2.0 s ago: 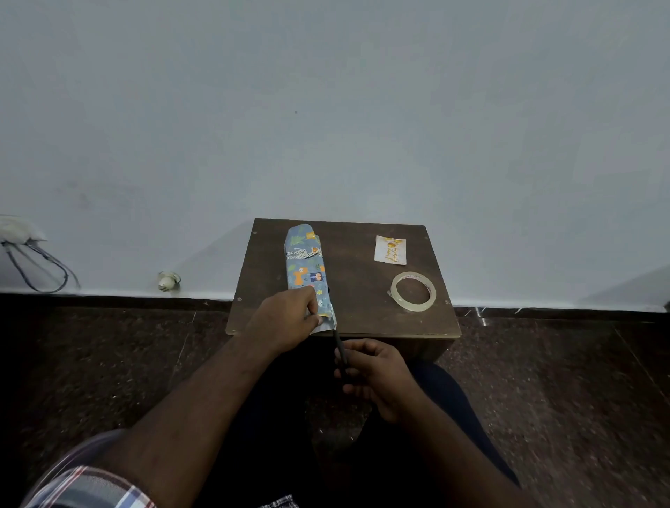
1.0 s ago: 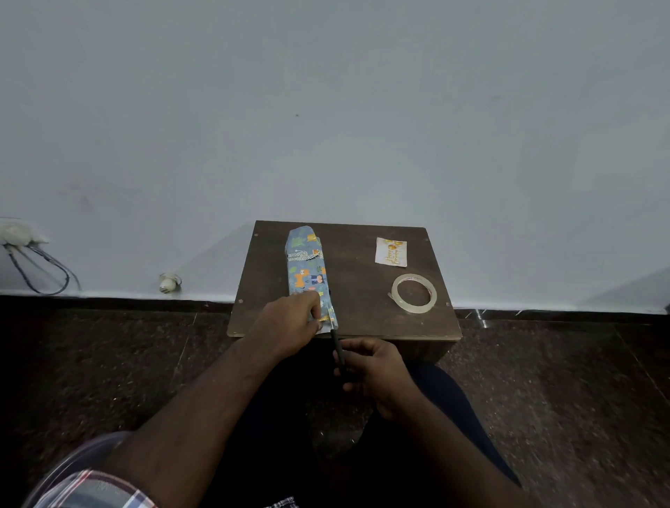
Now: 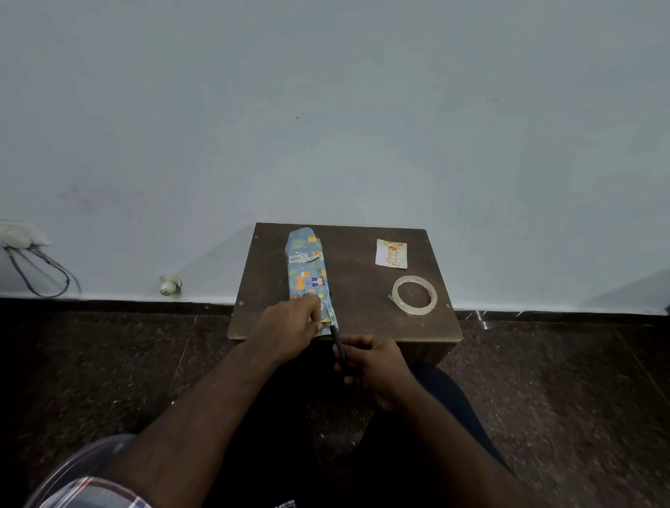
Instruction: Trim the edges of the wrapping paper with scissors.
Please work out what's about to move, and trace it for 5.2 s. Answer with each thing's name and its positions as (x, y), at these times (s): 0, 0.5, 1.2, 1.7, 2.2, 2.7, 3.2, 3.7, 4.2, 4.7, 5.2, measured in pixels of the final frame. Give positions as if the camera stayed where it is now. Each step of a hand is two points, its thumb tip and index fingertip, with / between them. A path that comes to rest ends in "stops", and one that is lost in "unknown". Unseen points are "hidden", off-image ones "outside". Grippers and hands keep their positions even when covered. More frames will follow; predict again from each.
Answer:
red and black scissors: (336, 339) (336, 337) (334, 332) (333, 329) (332, 327) (332, 324) (330, 320) stops
left hand: (324, 320)/(315, 317) (324, 320)/(315, 318) (323, 318)/(314, 317) (322, 318)/(313, 318) (321, 318)/(312, 318) (320, 318)/(312, 318) (318, 310)/(310, 309) (314, 312)/(314, 300) (316, 310)/(309, 308) stops
right hand: (337, 348)/(332, 345) (336, 345)/(332, 340) (334, 339)/(330, 334) (333, 335)/(329, 331) (333, 332)/(329, 328) (332, 329)/(328, 326) (328, 325)/(328, 324) stops

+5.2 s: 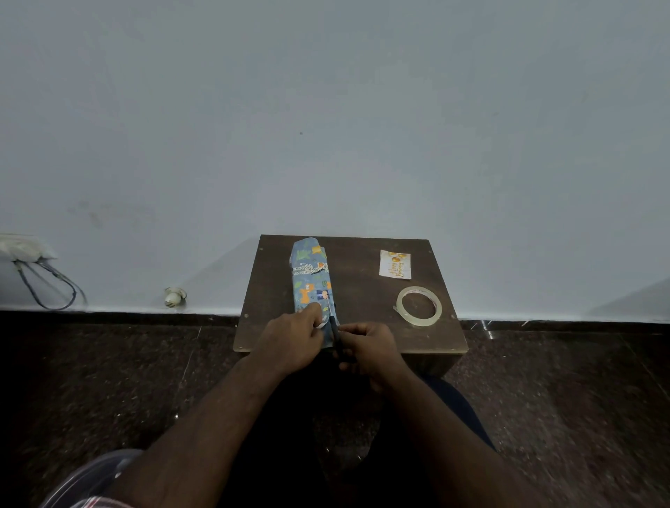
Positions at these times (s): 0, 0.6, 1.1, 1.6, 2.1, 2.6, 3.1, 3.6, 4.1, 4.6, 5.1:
red and black scissors: (334, 329) (333, 327) (333, 324) (333, 321) (333, 317) (331, 311) (330, 307) (329, 304) (327, 301) (326, 297) (325, 295)
left hand: (321, 324)/(314, 322) (320, 323)/(314, 321) (319, 324)/(313, 322) (320, 324)/(313, 321) (306, 301)/(311, 281) (306, 299)/(309, 281) (309, 300)/(307, 277) stops
right hand: (335, 335)/(330, 334) (336, 334)/(331, 332) (335, 333)/(331, 331) (334, 330)/(331, 327) (331, 326)/(327, 327) (332, 319)/(328, 320) (329, 313)/(325, 318) (329, 311)/(326, 316) (326, 305)/(326, 312) stops

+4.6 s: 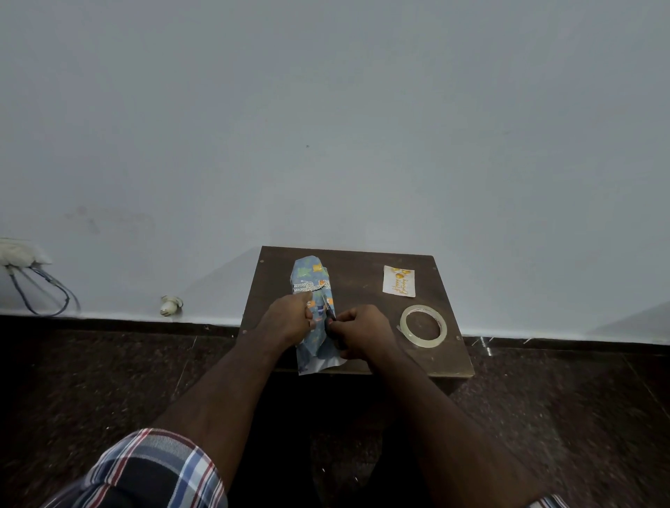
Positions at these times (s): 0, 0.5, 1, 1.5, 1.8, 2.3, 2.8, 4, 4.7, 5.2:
red and black scissors: (329, 316) (329, 314) (327, 312) (326, 308) (325, 307) (322, 304) (323, 301) (321, 298) (323, 293) (323, 291)
right hand: (328, 322)/(331, 332) (329, 320)/(331, 330) (324, 315)/(326, 324) (324, 315)/(323, 322) (324, 314)/(323, 322) (324, 311)/(324, 318) (322, 304)/(328, 317) (321, 303)/(324, 312) (320, 297)/(322, 308) (322, 296)/(322, 303)

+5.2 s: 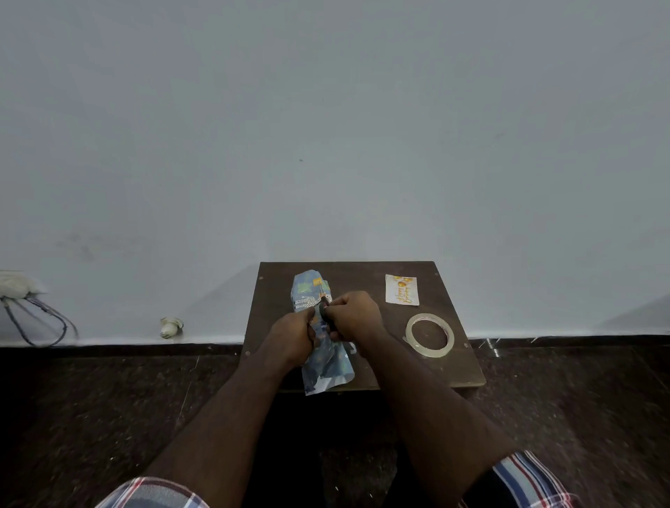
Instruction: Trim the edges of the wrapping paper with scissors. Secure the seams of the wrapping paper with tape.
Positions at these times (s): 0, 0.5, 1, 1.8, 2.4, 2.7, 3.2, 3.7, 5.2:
red and black scissors: (325, 307) (324, 304) (323, 300) (323, 294) (322, 288) (338, 282) (368, 292) (367, 314) (368, 314)
left hand: (319, 334)/(320, 315) (318, 334)/(319, 313) (317, 332)/(316, 309) (318, 334)/(315, 307) (317, 334)/(313, 302) (316, 333)/(310, 301) (316, 335)/(311, 304) (317, 337)/(315, 320) (310, 333)/(311, 307)
right hand: (324, 312)/(325, 320) (325, 308)/(327, 317) (322, 299)/(327, 310) (321, 294)/(325, 305) (322, 291)/(326, 300) (341, 288)/(338, 294) (371, 301)/(380, 303) (376, 327)/(377, 315) (363, 330)/(370, 315)

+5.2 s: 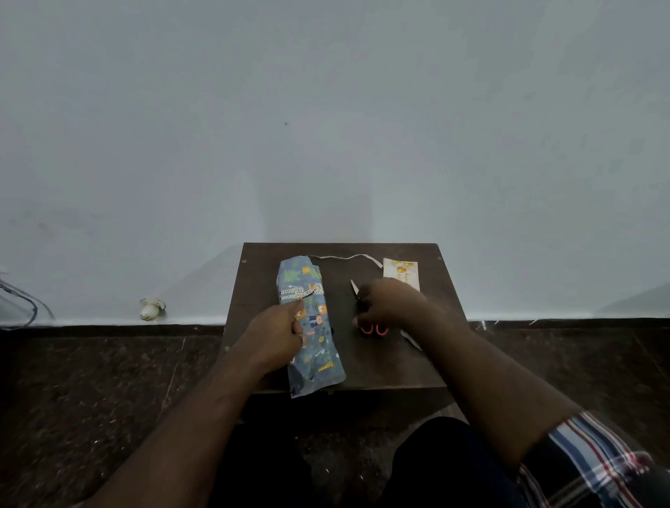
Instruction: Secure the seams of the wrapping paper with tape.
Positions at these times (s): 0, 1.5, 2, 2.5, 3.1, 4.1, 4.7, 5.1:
blue patterned wrapping paper: (310, 325) (329, 344) (330, 349) (339, 349) (331, 345) (328, 349) stops
red and black scissors: (364, 309) (419, 312) stops
roll of clear tape: (417, 335) (417, 335) (417, 335) (417, 335) (417, 335) (417, 335) (430, 338) (434, 334)
left hand: (298, 329)/(300, 297) (301, 347)/(329, 323) (324, 331)/(327, 309) (328, 318)/(326, 319) (324, 332)/(332, 331) (305, 350)/(336, 323) (315, 343)/(337, 317) (322, 339)/(338, 322)
right hand: (358, 323)/(366, 306) (346, 368)/(339, 351) (335, 373)/(334, 347) (334, 372)/(334, 345) (342, 364)/(337, 347) (371, 322)/(388, 305) (410, 323)/(410, 315) (444, 352)/(436, 348)

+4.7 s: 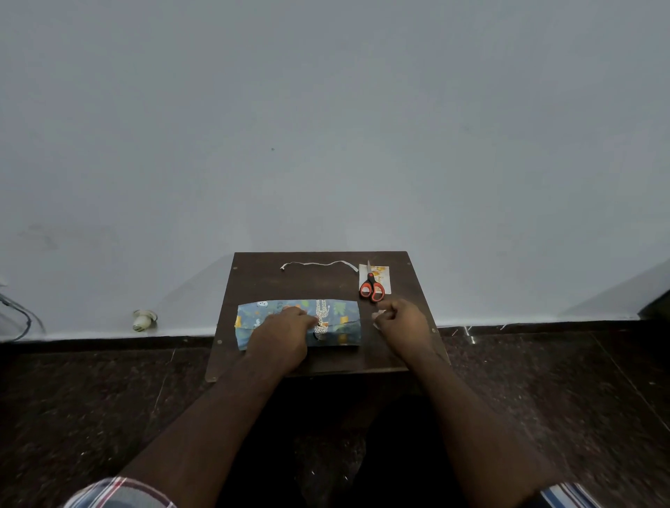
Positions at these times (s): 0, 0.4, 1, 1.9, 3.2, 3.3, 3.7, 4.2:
blue patterned wrapping paper: (299, 320) (302, 320) (308, 321) (277, 330) stops
roll of clear tape: (394, 323) (399, 322) (389, 309) (324, 318) (307, 353) (307, 352) (304, 350) (313, 337)
left hand: (297, 332)/(316, 311) (303, 328)/(318, 315) (313, 337)/(319, 323) (322, 330)/(318, 297) (319, 328)/(324, 299) (318, 329)/(323, 300) (311, 329)/(323, 313) (317, 332)/(327, 312)
right hand: (378, 313)/(378, 307) (409, 338)/(403, 336) (387, 321)/(386, 318) (354, 321)/(352, 310) (332, 304)/(329, 303) (329, 306)/(328, 303) (330, 307)/(316, 296) (336, 315)/(316, 299)

